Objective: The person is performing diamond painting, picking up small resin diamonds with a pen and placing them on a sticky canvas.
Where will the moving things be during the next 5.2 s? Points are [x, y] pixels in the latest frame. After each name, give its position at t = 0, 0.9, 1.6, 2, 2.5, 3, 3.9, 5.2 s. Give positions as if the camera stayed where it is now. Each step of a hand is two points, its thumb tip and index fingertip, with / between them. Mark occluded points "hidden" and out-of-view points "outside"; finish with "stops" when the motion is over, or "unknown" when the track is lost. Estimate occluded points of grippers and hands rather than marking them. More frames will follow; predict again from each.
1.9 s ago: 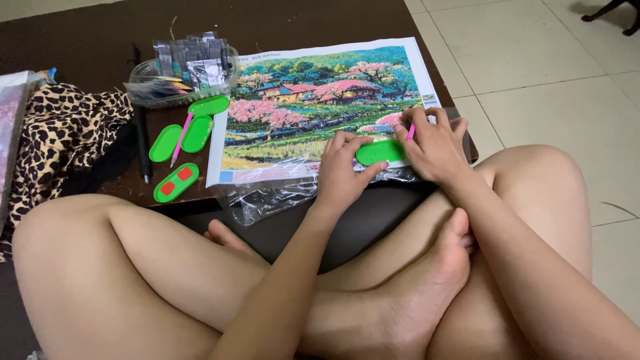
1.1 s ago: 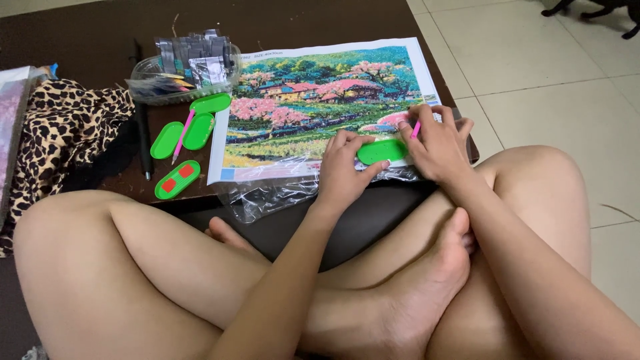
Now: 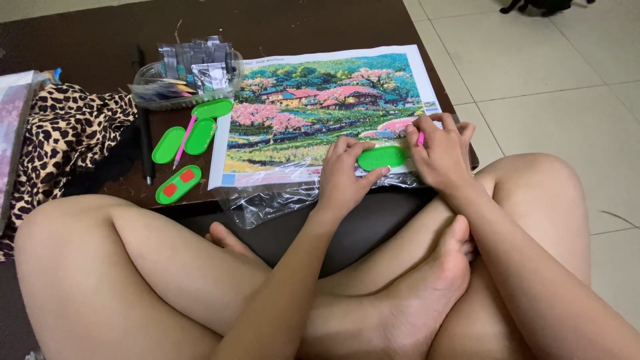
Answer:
pink diamond painting pen: [421, 137] [419, 136] [416, 136] [416, 137] [420, 138] [422, 135] [468, 116] [455, 119]
right hand: [409, 128]/[413, 134] [407, 127]/[411, 126] [402, 127]/[406, 124] [405, 125]/[408, 123] [410, 125]/[413, 123] [409, 123]/[413, 118] [461, 108]/[454, 116] [450, 112]/[447, 114]

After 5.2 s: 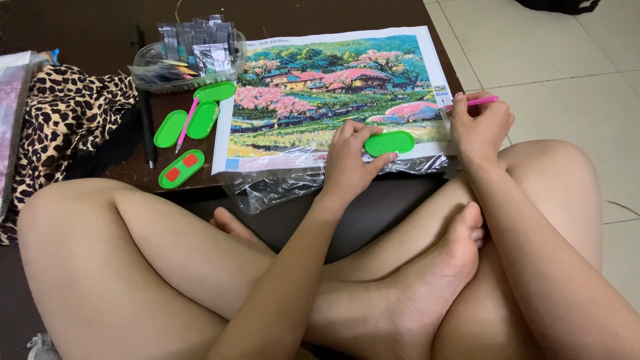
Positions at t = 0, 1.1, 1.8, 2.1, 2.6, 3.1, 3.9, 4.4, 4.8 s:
pink diamond painting pen: [467, 104] [432, 120] [431, 120] [457, 110] [464, 101] [436, 104] [433, 104] [444, 99] [432, 104]
right hand: [462, 97]/[458, 99] [411, 117]/[415, 127] [412, 115]/[415, 126] [442, 100]/[440, 111] [452, 92]/[452, 102] [419, 97]/[423, 105] [417, 100]/[421, 109] [427, 96]/[427, 98] [421, 100]/[419, 101]

